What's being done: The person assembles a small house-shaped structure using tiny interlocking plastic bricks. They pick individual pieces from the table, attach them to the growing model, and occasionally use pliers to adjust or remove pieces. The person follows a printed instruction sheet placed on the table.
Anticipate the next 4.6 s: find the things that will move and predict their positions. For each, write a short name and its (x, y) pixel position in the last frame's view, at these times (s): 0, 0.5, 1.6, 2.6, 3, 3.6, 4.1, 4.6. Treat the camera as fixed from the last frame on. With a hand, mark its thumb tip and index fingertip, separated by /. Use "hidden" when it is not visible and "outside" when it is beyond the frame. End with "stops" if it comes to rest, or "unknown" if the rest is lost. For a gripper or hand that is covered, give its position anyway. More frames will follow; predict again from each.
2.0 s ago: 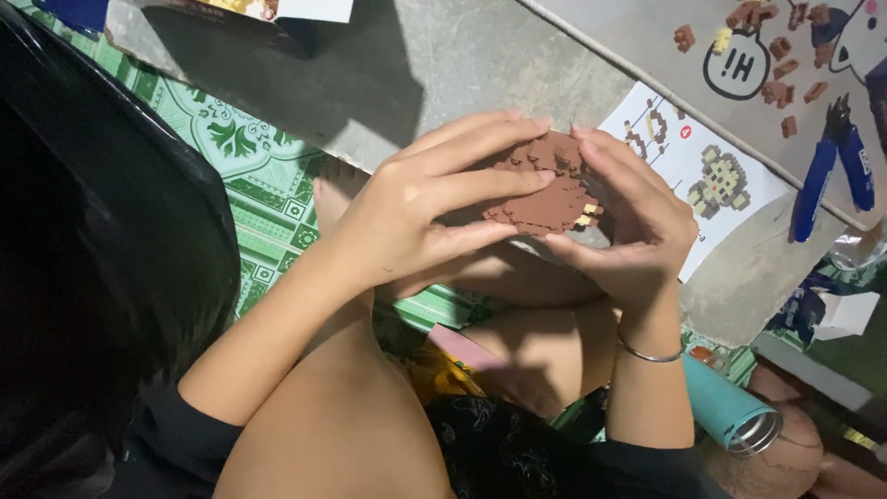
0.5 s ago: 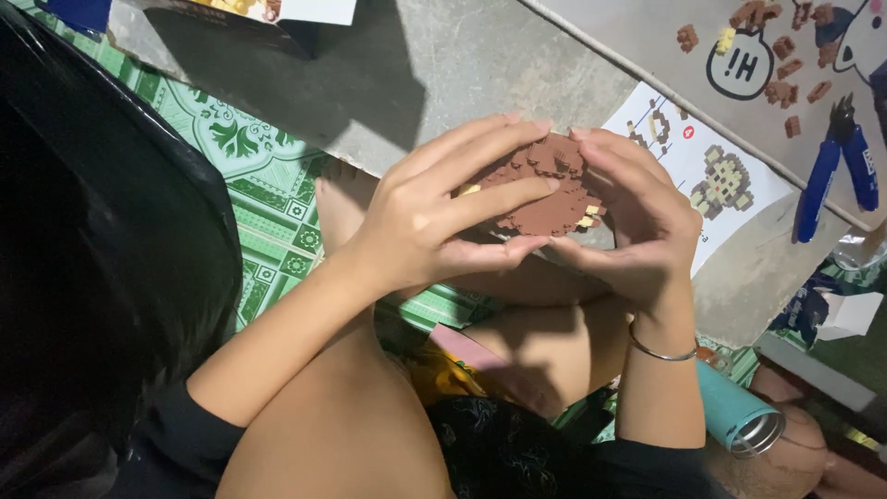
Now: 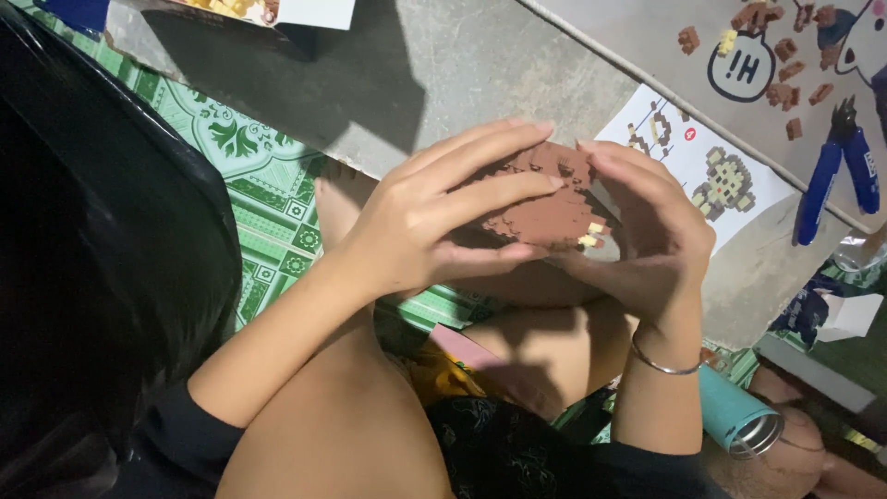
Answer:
brown and yellow brick model: (546, 200) (558, 193) (528, 260) (556, 222) (558, 222) (559, 223) (557, 220) (536, 205)
left hand: (533, 249)/(551, 184) (529, 244)/(547, 182) (558, 216)/(517, 253) (506, 258)/(559, 198) (504, 258)/(560, 201) (507, 255)/(560, 200) (507, 250)/(559, 199) (514, 210)/(580, 214)
right hand: (543, 252)/(597, 166) (548, 252)/(643, 149) (542, 294)/(582, 234) (539, 254)/(607, 198) (540, 257)/(605, 193) (537, 256)/(601, 196) (543, 255)/(612, 205) (805, 206)/outside

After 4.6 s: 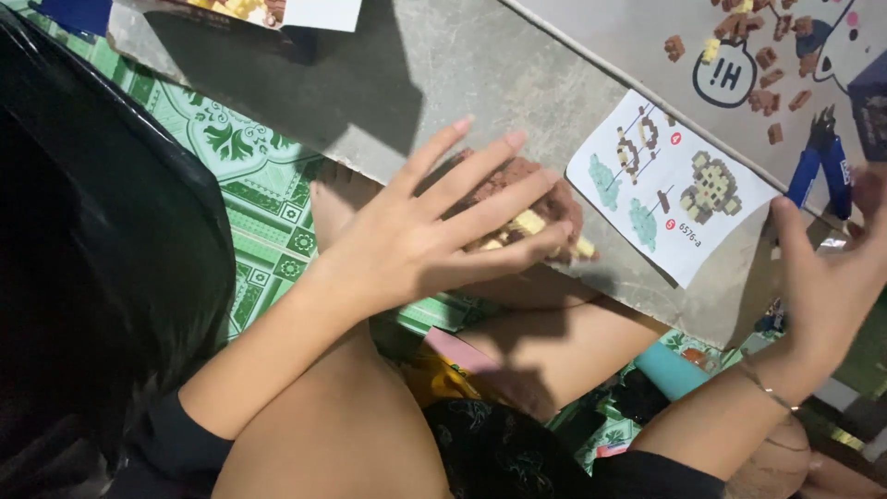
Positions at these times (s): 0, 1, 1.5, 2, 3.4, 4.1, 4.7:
blue-handled pliers: (822, 162) (632, 257) (627, 256) (627, 257) (623, 267) stops
right hand: (782, 210)/(858, 170) (623, 308)/(655, 222) (630, 299)/(654, 223) (628, 299)/(653, 223) (617, 283)/(640, 235) (612, 304)/(628, 252) (612, 299)/(624, 249)

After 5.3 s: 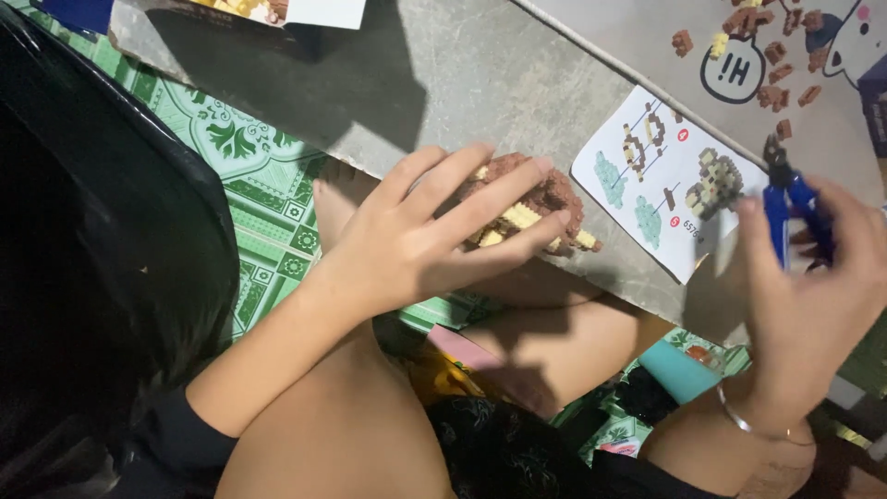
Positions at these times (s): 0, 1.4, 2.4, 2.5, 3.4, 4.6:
brown and yellow brick model: (524, 208) (528, 208) (532, 213) (531, 213) (541, 220) (548, 222)
blue-handled pliers: (790, 198) (759, 198) stops
left hand: (511, 190)/(568, 197) (521, 243)/(551, 190) (519, 257)/(548, 197) (520, 258)/(550, 198) (506, 243)/(531, 182) (502, 225)/(543, 191)
right hand: (744, 206)/(804, 184) (532, 231)/(575, 206) (533, 249)/(578, 214) (535, 249)/(576, 214) (541, 247)/(587, 188) (544, 248)/(573, 212)

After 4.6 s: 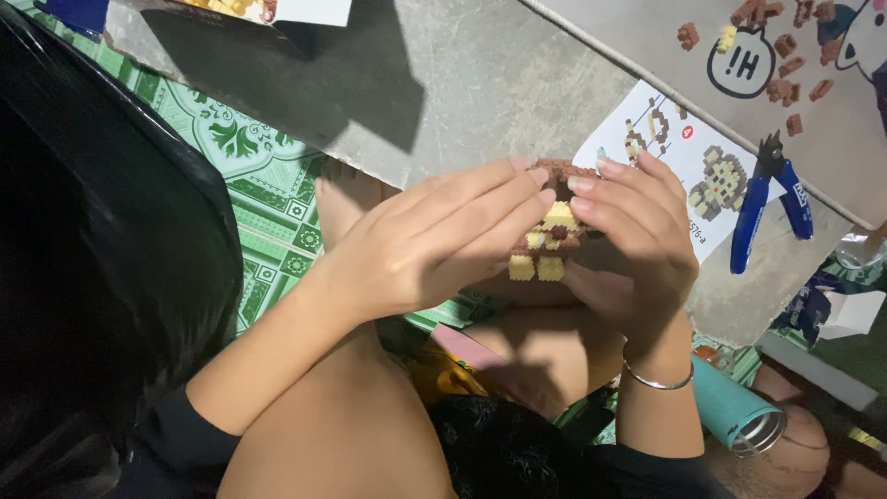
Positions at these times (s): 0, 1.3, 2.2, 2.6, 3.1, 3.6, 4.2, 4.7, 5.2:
brown and yellow brick model: (552, 219) (562, 211) (562, 223) (571, 228) (546, 227) (522, 166) (525, 141) (690, 92) (702, 91)
left hand: (504, 222)/(545, 188) (561, 257)/(575, 226) (556, 258)/(577, 234) (527, 267)/(559, 224) (503, 269)/(541, 181) (482, 209)/(491, 130) (473, 179)/(488, 106) (595, 133)/outside (597, 145)/(738, 15)
right hand: (548, 245)/(578, 209) (540, 219)/(561, 189) (533, 256)/(557, 192) (527, 247)/(589, 209) (495, 254)/(560, 207) (695, 198)/(759, 167) (611, 273)/(657, 227) outside outside

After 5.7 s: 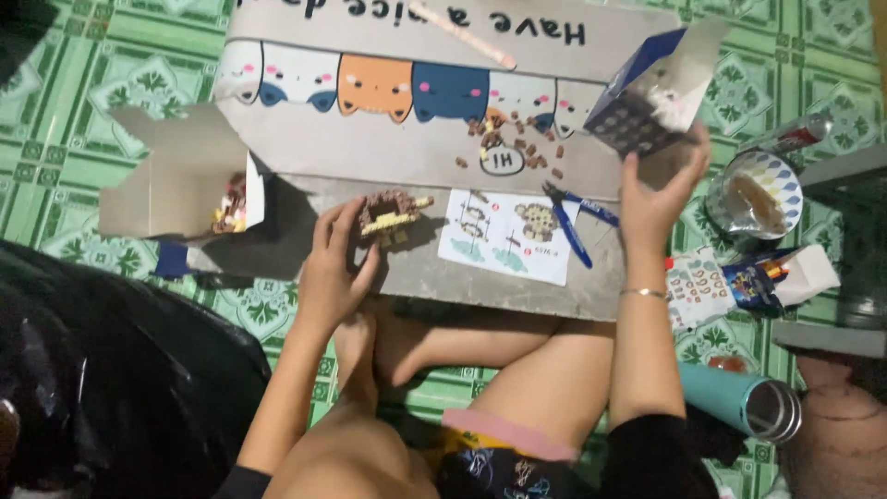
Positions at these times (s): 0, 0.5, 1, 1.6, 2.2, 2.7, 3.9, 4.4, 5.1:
brown and yellow brick model: (389, 216) (403, 225) (409, 228) (404, 227) (392, 223) (381, 216) (349, 206) stops
dark blue cardboard box: (654, 94) (633, 125) stops
small yellow brick: (501, 165) (501, 165) (501, 165) (501, 165) (501, 165) (501, 165) (509, 219) (482, 228) (472, 233)
small brown brick: hidden hidden hidden hidden hidden hidden hidden (513, 142) (502, 168)
left hand: (376, 250)/(363, 198) (385, 261)/(354, 210) (395, 267)/(358, 213) (395, 263)/(349, 211) (363, 251)/(342, 213) (354, 246)/(330, 209) (443, 230)/(442, 199) (474, 266)/(455, 197) (429, 229)/(429, 210)
right hand: (627, 154)/(686, 129) (667, 158)/(698, 156) (704, 171)/(693, 184) (681, 172)/(672, 165) (705, 181)/(703, 182) unknown

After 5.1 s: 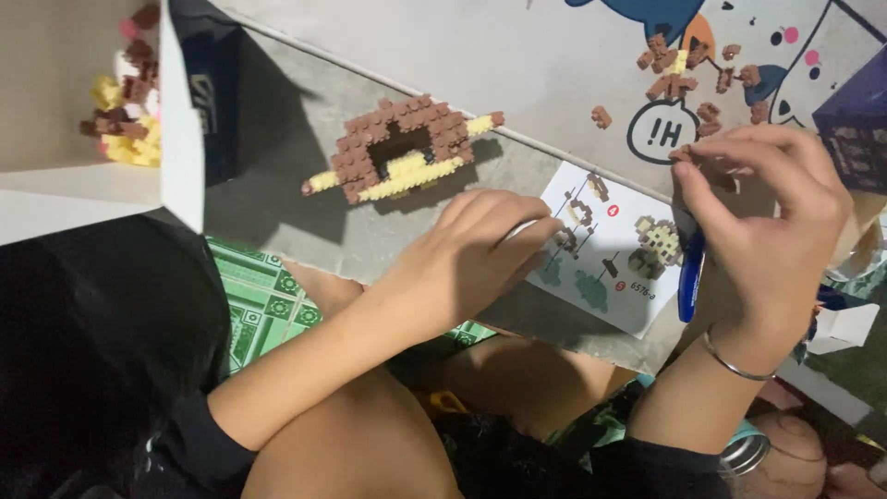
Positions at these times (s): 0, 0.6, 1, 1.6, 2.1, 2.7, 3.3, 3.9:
small yellow brick: (575, 230) (539, 231) (525, 255) stops
small brown brick: (681, 155) (603, 222) (606, 213) (548, 245) stops
left hand: (538, 259)/(552, 226) (520, 266)/(542, 240) (520, 261)/(534, 239) stops
right hand: (682, 162)/(706, 142) (602, 231)/(606, 222) (606, 232)/(621, 204) (544, 258)/(558, 237) (539, 256)/(550, 237) stops

